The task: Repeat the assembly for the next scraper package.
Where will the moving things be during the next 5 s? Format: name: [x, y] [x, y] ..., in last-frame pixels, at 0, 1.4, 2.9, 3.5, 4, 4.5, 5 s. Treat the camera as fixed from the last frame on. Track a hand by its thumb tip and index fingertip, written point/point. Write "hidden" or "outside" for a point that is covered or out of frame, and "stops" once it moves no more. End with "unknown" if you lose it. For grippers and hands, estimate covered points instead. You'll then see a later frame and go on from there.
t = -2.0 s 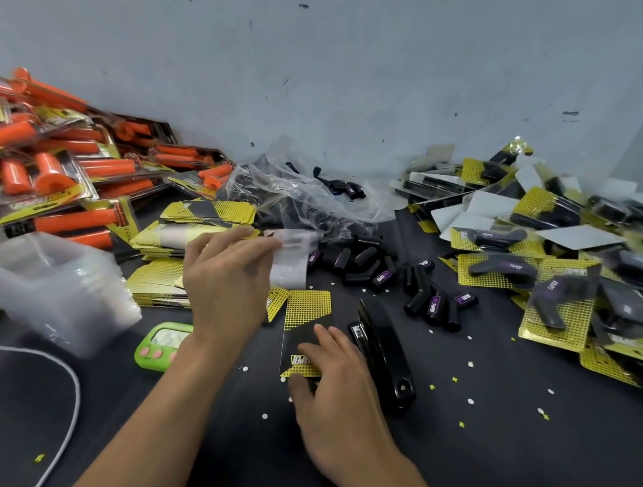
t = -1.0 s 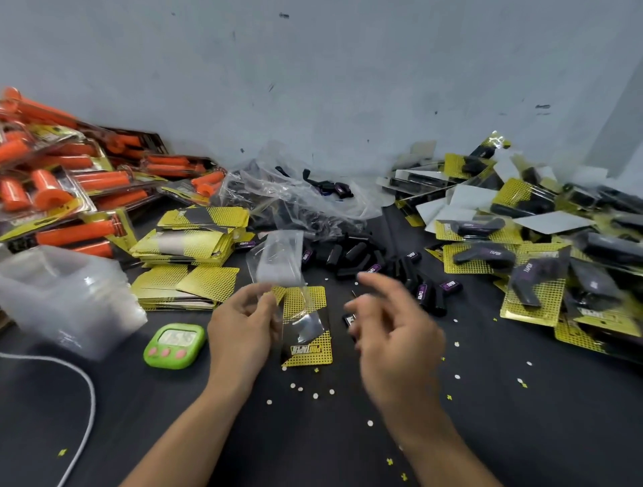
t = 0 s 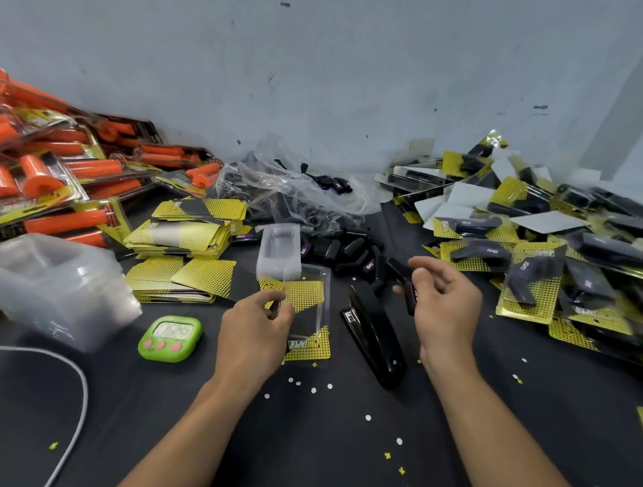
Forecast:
yellow and black backing card: [305, 320] [305, 320] [305, 320] [293, 310] [257, 313] [269, 325] [260, 333]
clear plastic blister shell: [303, 304] [300, 294] [288, 309] [259, 300] [249, 273] [268, 285] [276, 283]
black angled scraper: [406, 282] hidden [287, 300] [254, 292] [255, 286] [257, 281] hidden
left hand: [286, 299]/[287, 293] [285, 300]/[296, 287] [266, 301]/[266, 283] [228, 290]/[226, 273] [253, 299]/[251, 287] [254, 303]/[253, 297] [259, 302]/[263, 300]
right hand: [421, 273]/[412, 261] [294, 297]/[284, 284] [320, 309]/[321, 280] [291, 341]/[304, 322] [315, 334]/[299, 319] [317, 356]/[302, 343] [287, 337]/[304, 316]

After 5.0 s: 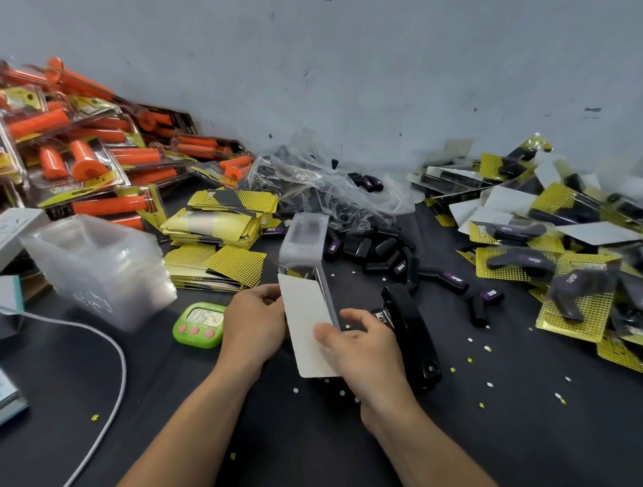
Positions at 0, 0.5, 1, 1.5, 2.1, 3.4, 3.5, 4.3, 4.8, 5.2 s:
yellow and black backing card: [309, 325] [323, 324] [334, 330] [337, 328] [338, 324] [330, 328] [331, 328] [331, 327] [315, 348] [322, 353]
clear plastic blister shell: [306, 276] [314, 270] [327, 265] [330, 264] [331, 259] [322, 260] [322, 258] [319, 255] [278, 283] [278, 283]
left hand: [289, 294]/[293, 292] [294, 296]/[304, 287] [309, 302]/[315, 285] [306, 314]/[312, 286] [311, 317]/[311, 290] [309, 318]/[306, 308] [314, 326]/[317, 303] [315, 294]/[306, 275] [314, 291]/[285, 263] [302, 294]/[284, 242]
right hand: [317, 331]/[335, 312] [338, 343]/[331, 338] [323, 333]/[323, 330] [337, 330]/[327, 333] [341, 321]/[326, 324] [337, 319]/[329, 338] [337, 318]/[333, 341] [334, 320]/[325, 325] [317, 343]/[323, 352] [327, 327]/[359, 349]

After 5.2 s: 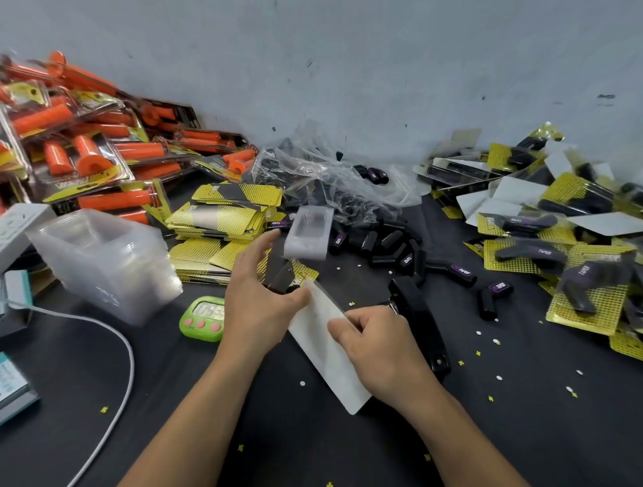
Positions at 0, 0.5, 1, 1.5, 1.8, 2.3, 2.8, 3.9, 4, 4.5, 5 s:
yellow and black backing card: [329, 346] [333, 348] [332, 349] [333, 349] [333, 346] [344, 310] [317, 307] [317, 285] [323, 282] [312, 274] [297, 262]
clear plastic blister shell: [283, 276] [282, 293] [280, 309] [278, 311] [277, 309] [324, 238] hidden [319, 285] [324, 282] [314, 274] [297, 262]
black angled scraper: [281, 278] [285, 292] [289, 305] [287, 308] [289, 304] hidden hidden [319, 275] [322, 271] [316, 268] [293, 257]
black stapler: [421, 324] [421, 324] [421, 324] [421, 324] [421, 324] [421, 324] [421, 324] [421, 324] [421, 324] [408, 326] [369, 338]
left hand: [307, 288]/[289, 236] [293, 290]/[319, 294] [291, 279]/[321, 291] [299, 289]/[318, 294] [318, 274]/[335, 271] [319, 262]/[292, 221] [313, 269]/[322, 285] [316, 296]/[324, 279] [317, 292]/[327, 270] [314, 299]/[323, 271] [291, 272]/[293, 255]
right hand: [333, 320]/[366, 343] [340, 324]/[376, 337] [341, 326]/[373, 336] [342, 326]/[376, 337] [345, 324]/[378, 339] [367, 281]/[379, 326] [328, 319]/[319, 342] [329, 330]/[338, 306] [334, 317]/[351, 303] [423, 275]/[420, 276] [344, 365]/[365, 329]

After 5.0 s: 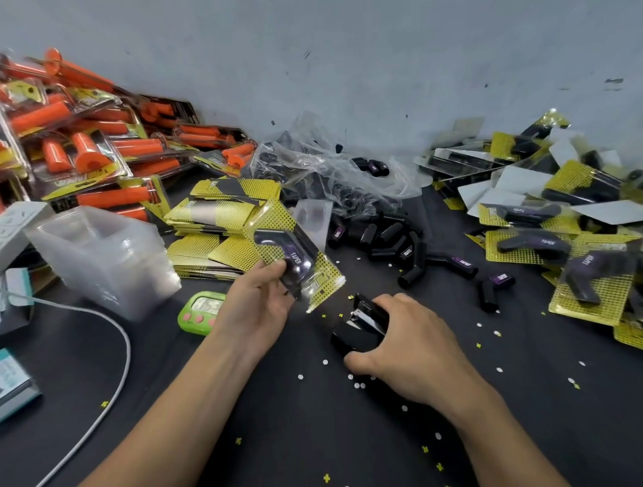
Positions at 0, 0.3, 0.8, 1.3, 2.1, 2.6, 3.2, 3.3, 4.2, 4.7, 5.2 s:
yellow and black backing card: [294, 256] [302, 247] [303, 248] [319, 254] [316, 252] [322, 253] [311, 262] [321, 261] hidden hidden hidden
clear plastic blister shell: [294, 256] [300, 250] [301, 250] [317, 254] [314, 252] [319, 255] [311, 262] [321, 261] hidden hidden hidden
black angled scraper: [290, 251] [297, 245] [295, 245] [314, 253] [311, 251] [317, 252] [305, 250] [313, 252] hidden hidden hidden
black stapler: [364, 331] [347, 327] [350, 321] [354, 321] [355, 313] [359, 316] [395, 296] [397, 334] stops
yellow and black backing card: [241, 255] [241, 255] [241, 255] [241, 255] [241, 255] [241, 255] [241, 255] [241, 255] [271, 262] [293, 264] [279, 256]
small stack of clear blister shells: [312, 220] [312, 220] [312, 220] [312, 220] [312, 220] [312, 220] [312, 220] [312, 220] [312, 220] [295, 217] [293, 227]
left hand: [288, 266]/[290, 249] [294, 258]/[306, 236] [294, 258]/[302, 232] [315, 269]/[324, 239] [312, 268]/[321, 243] [317, 270]/[327, 240] [302, 263]/[307, 249] [310, 269]/[322, 247] [309, 278]/[299, 262] [326, 283]/[314, 273] [302, 267]/[304, 276]
right hand: [341, 358]/[364, 322] [330, 360]/[334, 311] [333, 356]/[335, 314] [331, 346]/[333, 305] [332, 331]/[335, 297] [339, 324]/[345, 310] [355, 294]/[371, 265] [335, 306]/[350, 290] [417, 256]/[413, 249] [324, 246]/[308, 230] [320, 244]/[312, 238]

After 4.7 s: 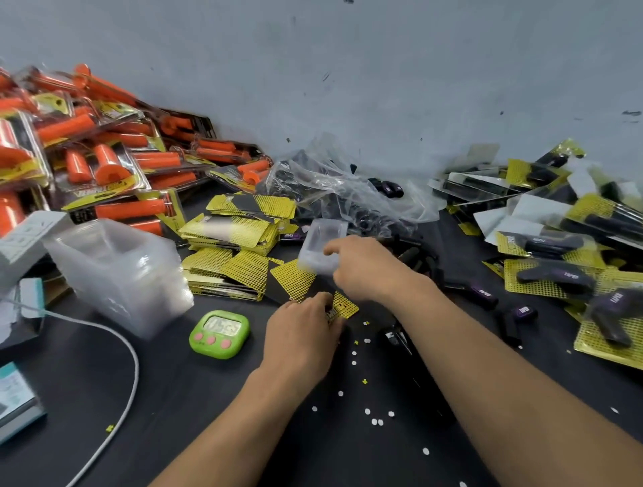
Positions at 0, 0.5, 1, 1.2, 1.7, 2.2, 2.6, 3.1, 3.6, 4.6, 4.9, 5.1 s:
yellow and black backing card: [309, 287] [295, 278] [295, 279] [295, 278] [297, 268] [352, 268] [400, 307] [451, 306] hidden hidden [479, 328] [479, 328]
clear plastic blister shell: hidden [324, 249] [350, 216] [341, 245] [381, 276] [329, 361] [329, 361] [338, 344] [346, 319] [346, 322] [343, 322] [342, 327]
black angled scraper: hidden hidden hidden hidden hidden hidden hidden hidden [428, 280] [424, 282] [395, 260] [359, 296]
left hand: [342, 309]/[330, 296] [318, 291]/[319, 300] [318, 287]/[317, 289] [313, 284]/[314, 288] [277, 259]/[281, 259] [272, 262]/[285, 266] [357, 312]/[360, 310] [321, 314]/[315, 277] [330, 290]/[329, 276] [333, 290]/[332, 306] [332, 290]/[332, 297] [331, 291]/[340, 291]
right hand: [341, 270]/[325, 252] [336, 267]/[328, 259] [389, 224]/[371, 207] [372, 230]/[366, 231] [407, 297]/[408, 296] [359, 313]/[369, 279] [353, 324]/[357, 273] [443, 305]/[443, 327] [426, 297]/[435, 283] [433, 299]/[432, 287] [403, 270]/[394, 243] [376, 275]/[371, 280]

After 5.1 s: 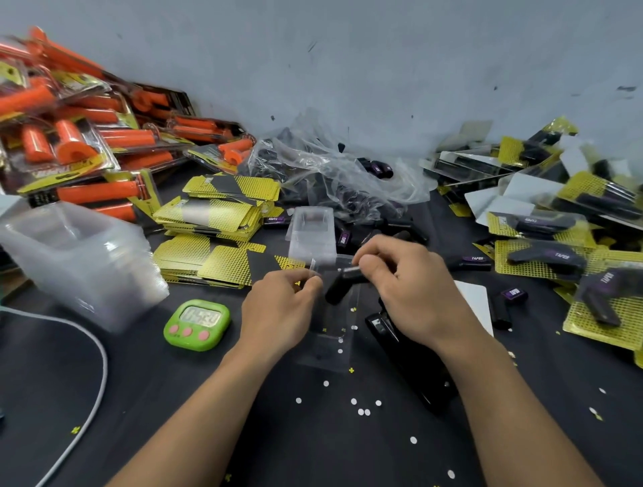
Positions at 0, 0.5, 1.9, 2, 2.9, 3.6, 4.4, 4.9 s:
yellow and black backing card: [474, 306] [474, 306] [449, 276] [477, 269] [342, 329] stops
clear plastic blister shell: [328, 313] [329, 328] [338, 307] [338, 308] [334, 285] [325, 280] stops
black angled scraper: [345, 281] [327, 313] [329, 295] [329, 296] [322, 280] stops
left hand: [316, 275]/[325, 276] [308, 287]/[326, 277] [313, 294]/[314, 271] [312, 293]/[315, 275] [304, 298]/[308, 291] [301, 287]/[298, 277] [304, 287]/[297, 266] [302, 290]/[292, 255]
right hand: [362, 258]/[357, 263] [339, 272]/[337, 278] [421, 292]/[449, 276] [457, 244]/[445, 252] [311, 328]/[337, 320] [318, 326]/[346, 326] [313, 335]/[344, 299] [314, 329]/[342, 299]

